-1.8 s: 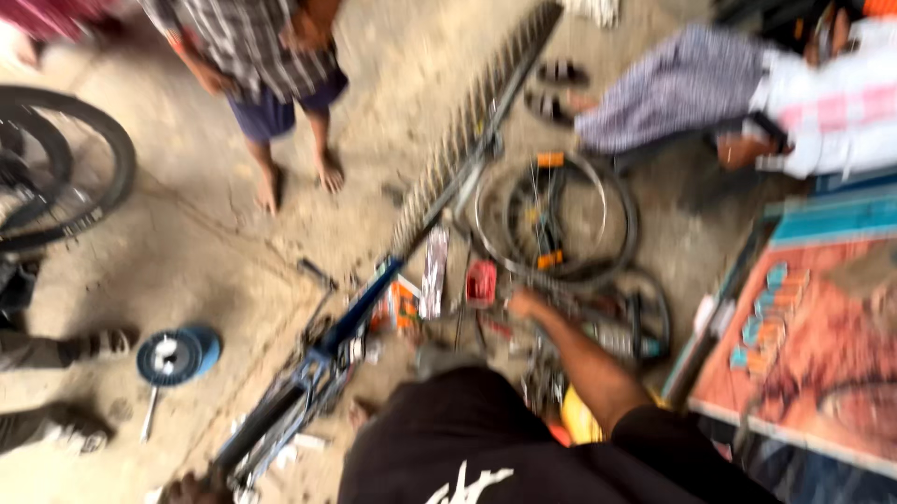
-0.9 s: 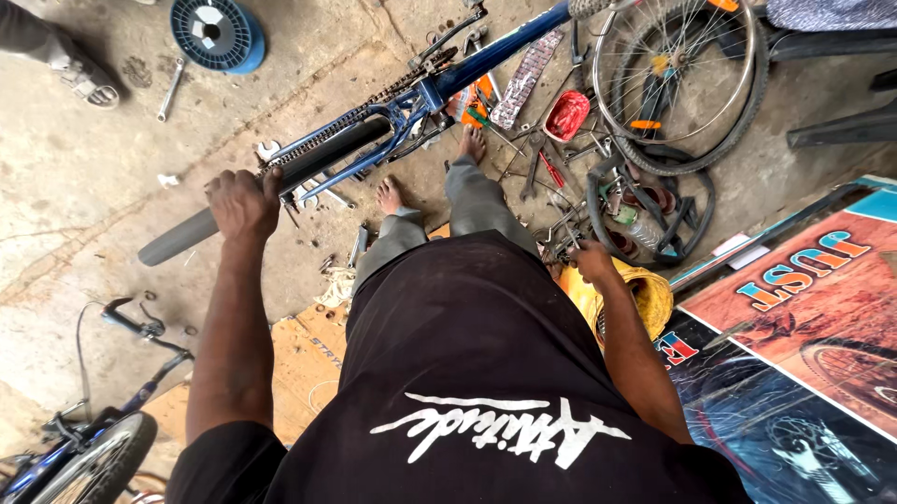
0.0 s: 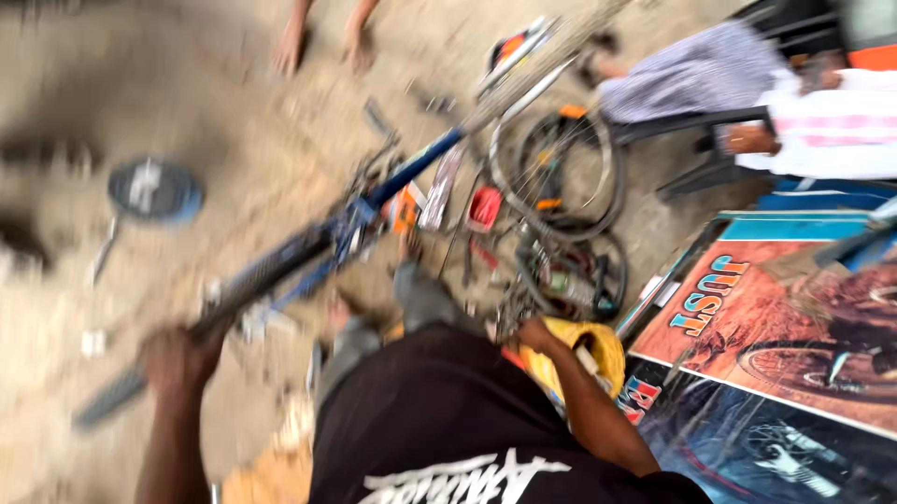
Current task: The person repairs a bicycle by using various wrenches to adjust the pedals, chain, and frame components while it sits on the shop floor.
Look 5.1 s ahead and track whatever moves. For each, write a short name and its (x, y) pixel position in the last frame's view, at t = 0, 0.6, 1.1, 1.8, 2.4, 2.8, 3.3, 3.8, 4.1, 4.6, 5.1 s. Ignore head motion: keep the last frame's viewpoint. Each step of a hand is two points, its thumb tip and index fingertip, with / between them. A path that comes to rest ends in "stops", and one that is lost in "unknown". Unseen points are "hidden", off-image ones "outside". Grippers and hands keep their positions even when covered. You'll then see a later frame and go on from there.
flat double-ended steel wrench: hidden (490, 301) (500, 303) (485, 262) (426, 360) (423, 349) (427, 353) (425, 379) (431, 374) (428, 343) (431, 371)
left hand: (230, 325)/(188, 343) (220, 321)/(177, 331) (242, 306)/(197, 310) (247, 290)/(215, 298) (231, 315)/(206, 312) (227, 320)/(205, 315) (233, 314)/(207, 323) (256, 300)/(227, 303) (247, 304)/(218, 305) stops
right hand: (510, 331)/(509, 326) (501, 325)/(502, 318) (505, 321)/(511, 322) (494, 287)/(495, 288) (431, 382)/(437, 383) (417, 363)/(417, 366) (422, 368)/(418, 379) (426, 405)/(418, 417) (428, 387)/(428, 389) (422, 355)/(419, 360) (425, 393)/(420, 405)

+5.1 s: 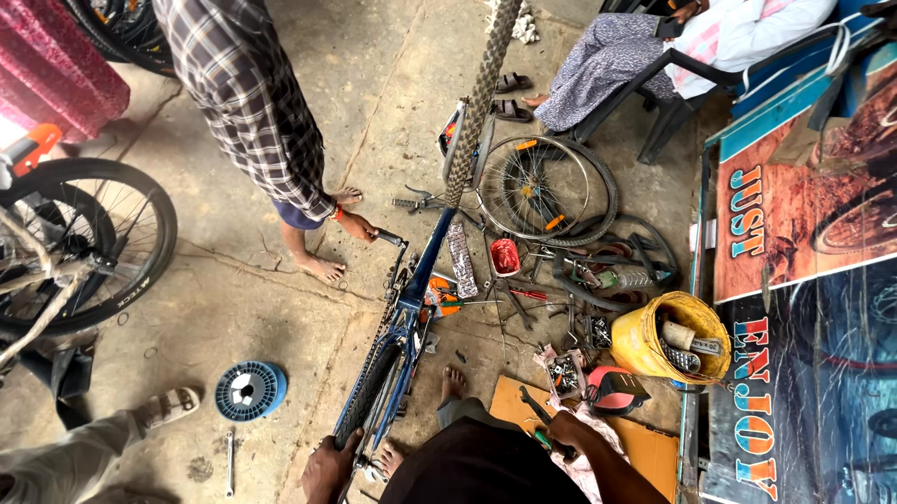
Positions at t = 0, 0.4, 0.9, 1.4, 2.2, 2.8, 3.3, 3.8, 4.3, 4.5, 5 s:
flat double-ended steel wrench: (537, 409) (528, 400) (527, 400) (535, 416) (555, 445) (535, 350) (524, 310) (559, 310) (544, 266) (543, 236) (550, 222)
left hand: (359, 429)/(339, 452) (360, 429)/(341, 453) (359, 436)/(337, 449) (357, 439)/(333, 448) (354, 435)/(334, 459) (384, 379)/(362, 387) (435, 402)/(428, 417) (419, 373)/(414, 376) (434, 286)/(436, 291) (476, 268)/(467, 250) (505, 272)/(492, 228)
right hand: (544, 431)/(546, 444) (532, 417)/(536, 428) (537, 423)/(538, 434) (539, 440)/(539, 436) (563, 470)/(564, 479) (561, 379)/(553, 375) (546, 318)/(548, 322) (570, 327)/(572, 326) (535, 282)/(532, 280) (525, 262)/(523, 256) (503, 242)/(505, 227)

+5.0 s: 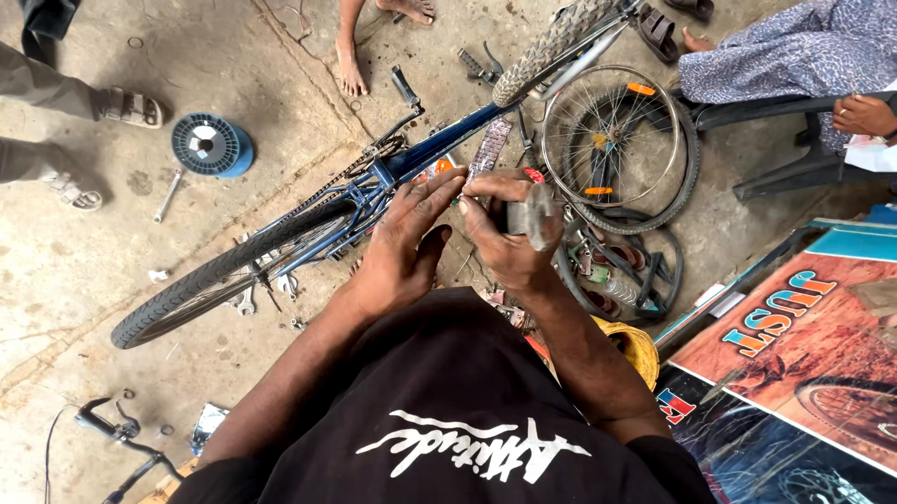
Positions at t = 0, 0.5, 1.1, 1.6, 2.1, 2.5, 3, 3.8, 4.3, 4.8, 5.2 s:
flat double-ended steel wrench: (537, 220) (493, 219) (478, 208) (554, 227) (527, 287) (524, 311) (546, 226) (601, 263) (594, 261) (599, 280) (559, 251)
black pedal with orange reflectors: hidden hidden hidden hidden hidden hidden outside outside (445, 57) (441, 77) (445, 97)
left hand: (447, 235)/(462, 177) (459, 225)/(477, 174) (456, 250)/(465, 201) (412, 221)/(409, 216) (418, 209)/(411, 213) (384, 158)/(410, 140) (443, 71)/(433, 59) (412, 82)/(420, 95) (429, 105)/(445, 117) (446, 115)/(456, 112) (450, 137)/(461, 137)
right hand: (468, 202)/(479, 187) (482, 200)/(491, 178) (472, 211)/(478, 177) (548, 228)/(546, 221) (519, 297)/(526, 296) (513, 323)/(513, 319) (544, 237)/(541, 236) (591, 276)/(586, 273) (580, 273)/(576, 270) (578, 297)/(577, 294) (553, 274)/(550, 274)

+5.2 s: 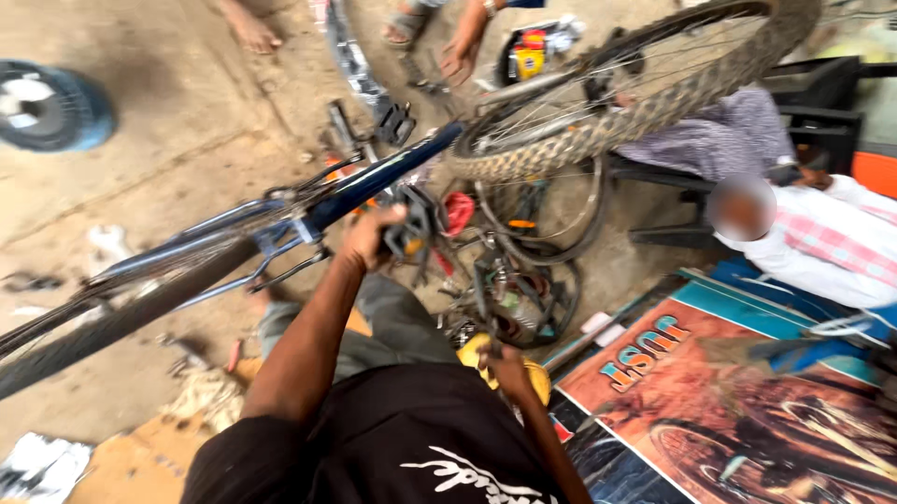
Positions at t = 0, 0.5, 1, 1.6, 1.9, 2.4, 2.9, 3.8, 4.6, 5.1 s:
flat double-ended steel wrench: (489, 329) (412, 316) (361, 344) (430, 357) (416, 383) (447, 480) outside outside outside outside
black pedal with orange reflectors: (408, 231) (359, 457) outside outside outside outside outside outside outside outside
black pedal with orange reflectors: hidden (351, 331) (281, 388) (329, 459) (314, 422) (320, 488) outside outside outside outside
left hand: (394, 207)/(406, 203) (365, 364)/(339, 284) (294, 436)/(275, 368) outside (309, 466)/(294, 400) (322, 492)/(294, 443) outside/(347, 488) outside/(342, 487) outside/(337, 488) outside
right hand: (480, 354)/(477, 351) (374, 359)/(374, 307) (335, 380)/(326, 338) (406, 388)/(384, 346) (382, 387)/(370, 350) (399, 475)/(405, 416) outside/(402, 490) outside/(402, 484) outside/(400, 486) outside/(406, 457)

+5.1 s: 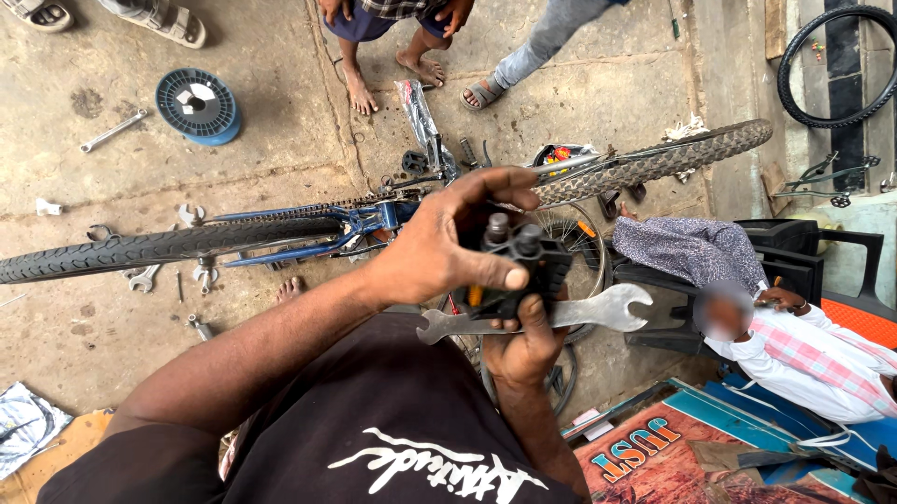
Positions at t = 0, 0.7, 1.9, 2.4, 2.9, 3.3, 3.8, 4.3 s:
flat double-ended steel wrench: (547, 315) (541, 315) (517, 294) (593, 295) (474, 307) (462, 370) (456, 299) (433, 284)
black pedal with orange reflectors: (530, 273) (521, 263) (524, 262) (554, 303) (455, 305) (451, 371) (411, 277) (393, 254)
black pedal with orange reflectors: (488, 273) (482, 258) (473, 258) (484, 303) hidden hidden hidden hidden
left hand: (525, 279)/(528, 192) (510, 249)/(501, 201) (463, 286)/(476, 233) (453, 312)/(500, 277) (354, 299)/(352, 272) (288, 313)/(283, 287) (372, 266)/(373, 238) (375, 236)/(379, 202)
right hand: (535, 299)/(531, 263) (534, 296)/(530, 268) (544, 270)/(516, 259) (562, 306)/(544, 271) (458, 310)/(469, 310) (452, 369)/(466, 374) (427, 298)/(435, 287) (406, 269)/(410, 253)

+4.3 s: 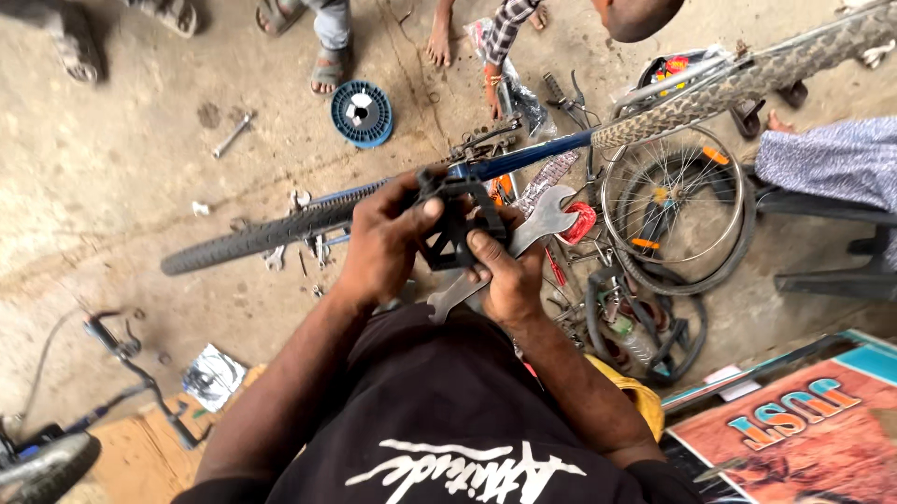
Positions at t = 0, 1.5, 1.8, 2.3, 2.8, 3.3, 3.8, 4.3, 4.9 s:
flat double-ended steel wrench: (507, 252) (653, 248) (710, 248) (722, 246) (649, 223) (535, 241) (505, 260) stops
black pedal with orange reflectors: (460, 224) (588, 238) (644, 244) (666, 243) (605, 217) (498, 243) (474, 246) (475, 251) (481, 249)
bicycle crank arm: hidden (440, 219) (448, 221) (447, 219) (470, 210) (475, 204) (479, 203) (478, 210) (483, 211)
left hand: (436, 208)/(440, 171) (421, 241)/(414, 235) (437, 221)/(446, 235) (428, 220)/(418, 220) (469, 220)/(465, 215) (441, 219)/(444, 204) (457, 209)/(476, 208) (457, 215)/(464, 220) (461, 211)/(473, 212)
right hand: (475, 238)/(480, 220) (605, 254)/(620, 233) (661, 256)/(673, 237) (680, 253)/(689, 236) (613, 226)/(616, 211) (509, 247)/(513, 242) (484, 254)/(493, 249) stops

